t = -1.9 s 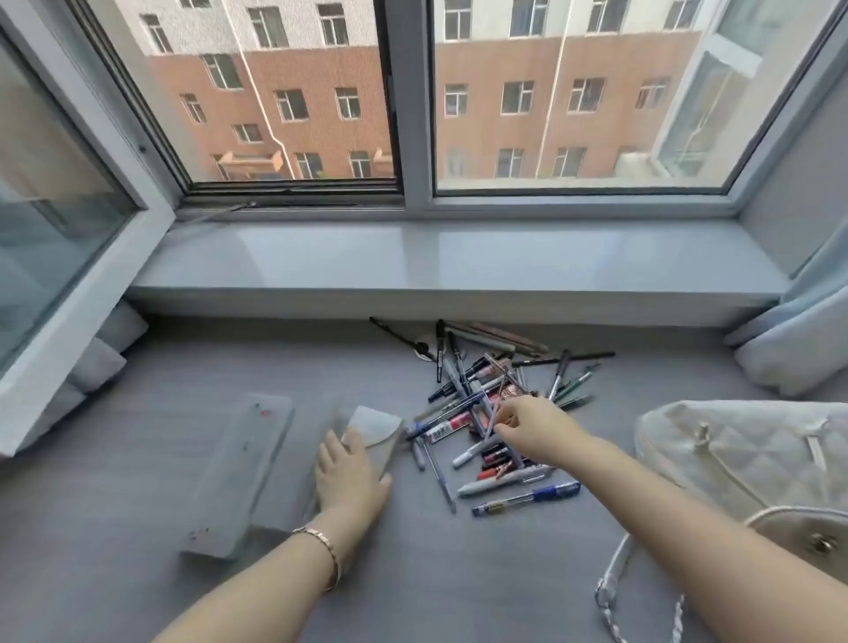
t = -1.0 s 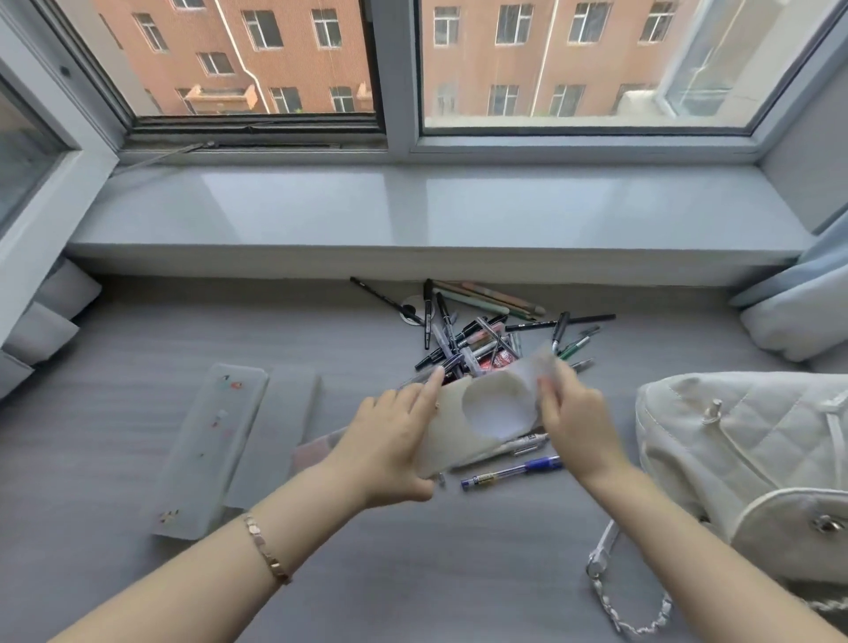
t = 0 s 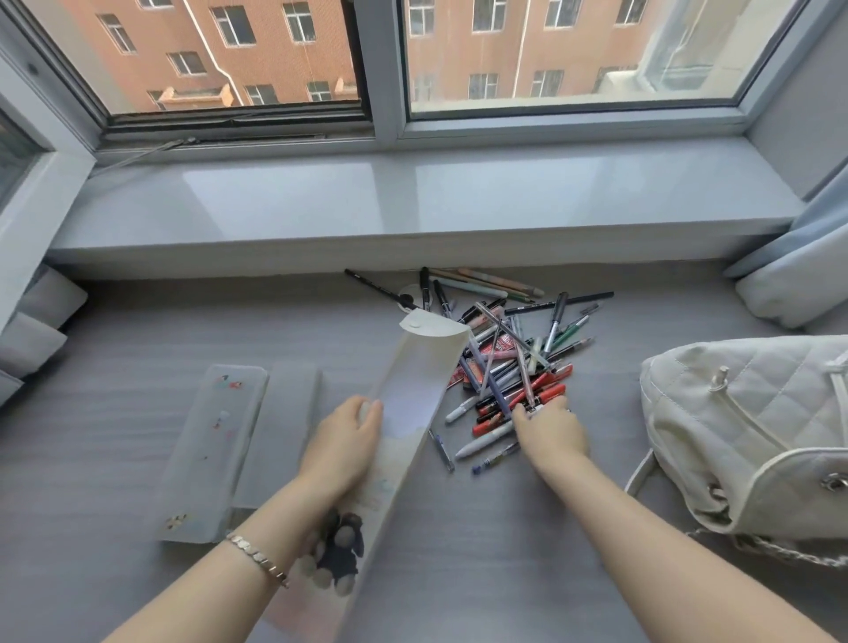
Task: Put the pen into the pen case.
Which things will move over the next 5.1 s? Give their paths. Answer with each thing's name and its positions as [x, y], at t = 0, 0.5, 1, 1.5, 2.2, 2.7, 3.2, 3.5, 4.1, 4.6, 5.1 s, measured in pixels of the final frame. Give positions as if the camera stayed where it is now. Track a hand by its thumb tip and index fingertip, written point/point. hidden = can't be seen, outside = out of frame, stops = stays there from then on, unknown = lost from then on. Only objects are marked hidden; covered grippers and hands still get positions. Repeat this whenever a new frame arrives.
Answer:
flap pen case with bear picture: [375, 477] [389, 496] [422, 526] [449, 517] [339, 434] [350, 449] [372, 480] [393, 494] [437, 520] [181, 486] [139, 541]
white pen and blue pen pair: [501, 447] [499, 457] [577, 392] [502, 428] [369, 351] [383, 367] [403, 396] [430, 412] [303, 393] [179, 374] [144, 430]
dark pens with clear caps: [435, 381] [435, 381] [435, 381] [435, 381] [443, 389] [492, 341] [549, 426] [558, 385] [459, 430] [148, 390] [112, 438]
short lilac pen: hidden hidden hidden hidden [426, 437] [413, 486] [413, 486] [413, 486] [413, 486] [326, 537] [244, 585]
left hand: [373, 394]/[367, 425] [389, 416]/[382, 438] [437, 445]/[422, 474] [457, 419]/[453, 426] [318, 363]/[329, 389] [330, 376]/[338, 394] [351, 406]/[357, 414] [380, 416]/[384, 432] [429, 413]/[428, 453] [117, 402]/[142, 439] [85, 449]/[105, 493]
right hand: [522, 406]/[555, 411] [506, 416]/[543, 403] [587, 349]/[631, 327] [465, 424]/[504, 379] [443, 359]/[454, 337] [479, 332]/[472, 329] [529, 413]/[525, 428] [556, 348]/[542, 372] [454, 393]/[451, 386] [308, 535]/[272, 552] [259, 600]/[265, 598]

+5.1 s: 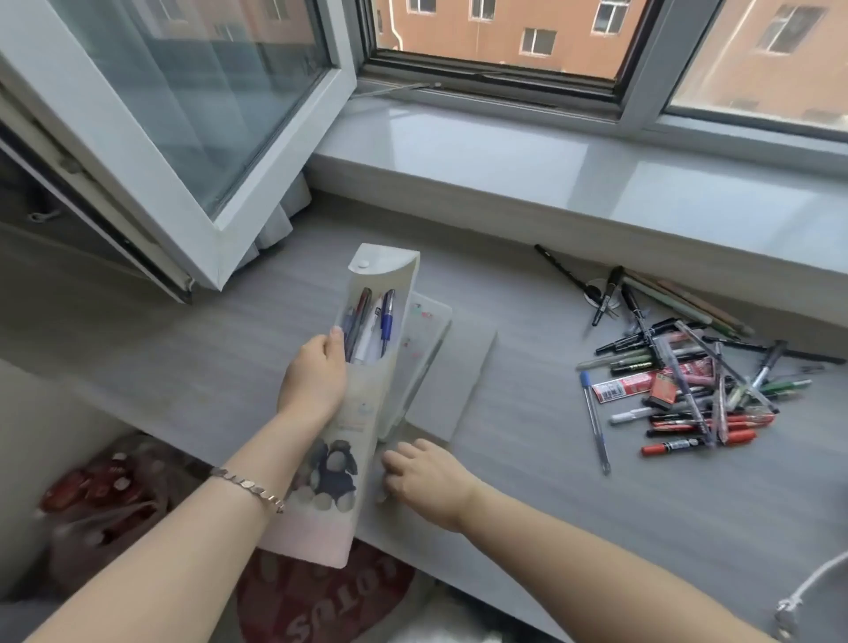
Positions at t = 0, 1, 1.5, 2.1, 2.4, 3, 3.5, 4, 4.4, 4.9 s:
flap pen case with bear picture: [351, 414] [507, 412] [523, 424] [614, 471] [625, 472] [654, 486] [644, 499] [662, 487] [639, 456] [608, 427]
white pen and blue pen pair: [379, 325] [549, 342] [561, 353] hidden hidden hidden hidden hidden hidden hidden
dark pens with clear caps: [358, 322] [520, 334] [532, 346] hidden hidden hidden hidden hidden hidden hidden
short lilac pen: [387, 488] [637, 399] hidden hidden hidden hidden [618, 393] stops
thin blue-capped pen: [595, 422] [597, 366] [602, 386] [664, 442] [734, 463] [792, 405] outside [711, 422] hidden hidden
red and white refill packet: [639, 384] [639, 384] [692, 370] [759, 331] [750, 345] [773, 409] [771, 455] [814, 410] [735, 382] [702, 359]
left hand: [333, 323]/[338, 365] [508, 325]/[504, 363] [519, 339]/[517, 375] [629, 368]/[622, 405] [645, 373]/[628, 399] [659, 388]/[647, 424] [666, 406]/[651, 441] [677, 386]/[668, 418] [651, 361]/[638, 391] [621, 345]/[605, 375]
right hand: [408, 506]/[413, 507] [600, 391]/[596, 379] [624, 398]/[609, 378] [711, 430]/[656, 392] [738, 445]/[684, 428] [713, 407]/[746, 353] [837, 373]/outside [705, 407]/[703, 406] [696, 398]/[684, 382] [758, 366]/[766, 353]

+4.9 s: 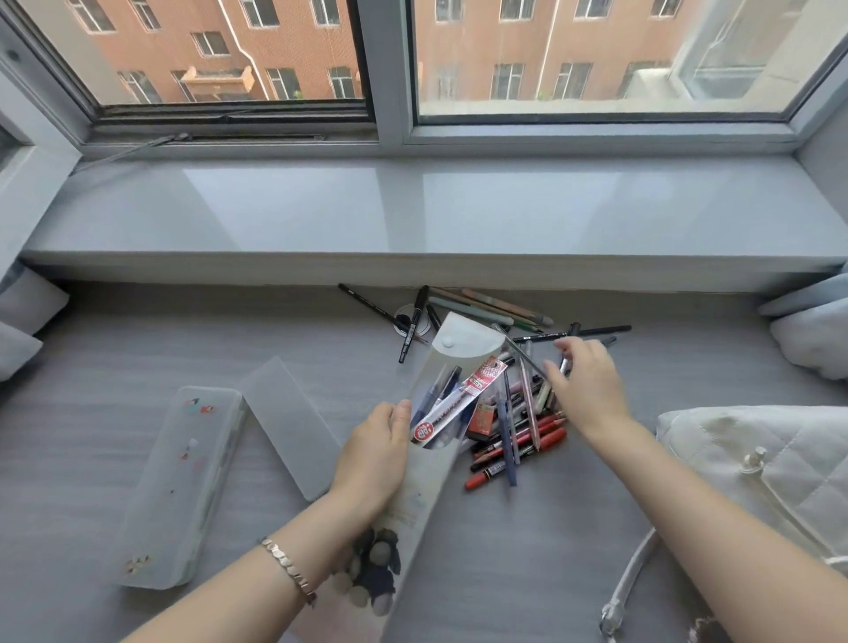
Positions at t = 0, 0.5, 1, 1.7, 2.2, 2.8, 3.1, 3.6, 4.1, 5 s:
flap pen case with bear picture: [407, 488] [410, 484] [435, 536] [439, 569] [443, 552] [362, 448] [345, 426] [343, 439] [402, 517] [388, 514]
red and white refill packet: [458, 399] [459, 395] [477, 460] [490, 487] [485, 473] [384, 346] [366, 330] [367, 345] [442, 447] [428, 414]
clear and black pen bunch: [566, 355] [555, 332] [538, 383] [528, 428] [463, 450] [355, 345] [342, 329] [343, 342] hidden hidden
bunch of black pens: [417, 323] [417, 323] [417, 323] [417, 323] [417, 323] [441, 329] [418, 318] [438, 318] [451, 383] [391, 399]
left hand: [401, 393]/[401, 426] [398, 391]/[399, 429] [435, 431]/[433, 463] [445, 450]/[442, 481] [437, 438]/[433, 484] [330, 362]/[345, 396] [316, 345]/[328, 380] [316, 354]/[328, 390] [404, 408]/[410, 443] [365, 411]/[372, 444]
right hand: [549, 363]/[556, 345] [564, 365]/[552, 358] [490, 389]/[496, 370] [507, 403]/[619, 349] [490, 425]/[461, 410] [451, 348]/[452, 332] [430, 315]/[438, 314] [426, 315]/[431, 339] [427, 360]/[443, 332] [527, 371]/[522, 363]

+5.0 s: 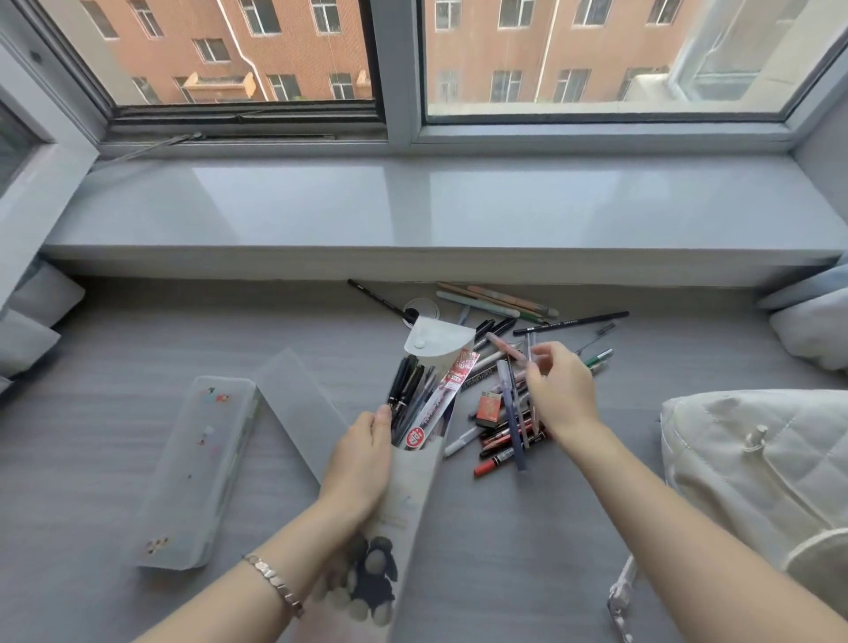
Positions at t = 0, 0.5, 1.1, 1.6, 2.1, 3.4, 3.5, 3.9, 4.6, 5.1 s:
flap pen case with bear picture: [401, 497] [396, 492] [401, 513] [423, 536] [433, 525] [426, 544] [421, 541] [414, 524] [409, 546] [422, 563]
red and white refill packet: [440, 400] [436, 398] [446, 415] [467, 441] hidden hidden [455, 447] [448, 424] [448, 452] hidden
bunch of black pens: [403, 387] [400, 385] [410, 399] [445, 410] [440, 402] [441, 424] [434, 424] [426, 408] [431, 434] [448, 437]
purple pen with frosted cap: [511, 414] [511, 414] [514, 408] [499, 415] [471, 417] hidden hidden hidden hidden hidden
thin red pen: [533, 378] [538, 379] [506, 380] [515, 429] [499, 428] [467, 448] [465, 449] [459, 436] [460, 466] hidden
red and black marker: [505, 457] [505, 457] [505, 457] [505, 457] [505, 457] [505, 457] [505, 457] [505, 457] [556, 423] [471, 458]
left hand: [379, 397]/[385, 430] [375, 396]/[380, 436] [382, 411]/[385, 453] [413, 422]/[411, 460] [414, 411]/[419, 454] [415, 431]/[416, 467] [406, 432]/[409, 466] [398, 417]/[400, 451] [406, 441]/[402, 478] [421, 444]/[419, 485]
right hand: [535, 360]/[529, 353] [528, 360]/[538, 356] [506, 400]/[518, 414] [490, 384]/[501, 404] [440, 438]/[466, 429] [457, 415]/[465, 373] [459, 416]/[473, 385] [530, 388]/[537, 370] [563, 408]/[576, 377] [459, 456]/[472, 413]

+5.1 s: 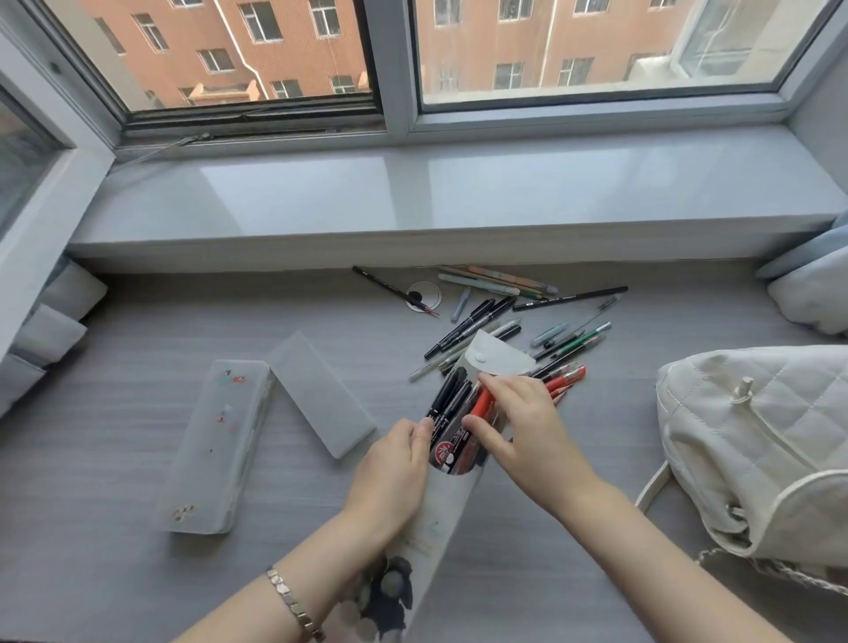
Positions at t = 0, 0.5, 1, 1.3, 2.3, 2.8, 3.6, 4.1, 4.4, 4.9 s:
flap pen case with bear picture: [428, 517] [427, 523] [422, 522] [425, 524] [433, 511] [459, 451] [469, 432] [447, 433] [432, 453] [441, 479]
bunch of black pens: [449, 400] [467, 407] [460, 409] [461, 409] [456, 405] [506, 378] hidden hidden hidden hidden
red and black marker: [472, 422] [485, 447] [479, 444] [483, 441] [478, 434] [522, 407] [534, 411] hidden hidden hidden
left hand: [424, 409]/[424, 447] [439, 419]/[434, 439] [434, 416]/[428, 439] [436, 419]/[429, 446] [432, 418]/[437, 447] [431, 524]/[393, 441] [447, 479]/[413, 399] [440, 481]/[409, 400] [411, 490]/[403, 403] [411, 501]/[427, 416]
right hand: [460, 417]/[472, 380] [490, 387]/[492, 359] [495, 394]/[495, 375] [505, 383]/[492, 372] [478, 405]/[470, 392] [536, 378]/[542, 374] [525, 371]/[560, 364] [543, 363]/[528, 346] [484, 451]/[489, 382] [488, 473]/[486, 469]

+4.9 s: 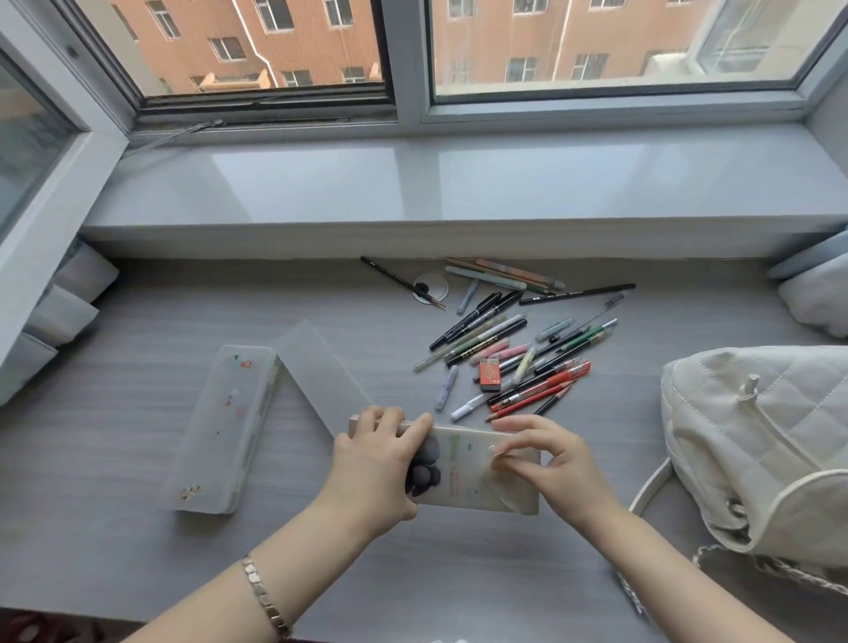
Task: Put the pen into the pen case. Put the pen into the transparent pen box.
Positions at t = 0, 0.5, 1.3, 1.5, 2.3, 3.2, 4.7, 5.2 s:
flap pen case with bear picture: [444, 467] [450, 464] [438, 461] [423, 456] [407, 441] [269, 460] [316, 452] [316, 452]
transparent pen box with stickers: [220, 428] [220, 428] [220, 428] [220, 428] [220, 428] [220, 428] [436, 407] [467, 439]
left hand: [413, 488]/[431, 405] [401, 504]/[431, 427] [418, 512]/[408, 423] [417, 508]/[395, 423] [371, 439]/[393, 400] [317, 472]/[260, 481] [463, 419]/[406, 367] [497, 455]/[440, 379]
right hand: [490, 462]/[488, 458] [491, 468]/[488, 452] [470, 439]/[465, 413] [463, 425]/[451, 398] [470, 425]/[484, 435] [394, 400]/[395, 348] [451, 378]/[422, 374] [476, 416]/[488, 346]

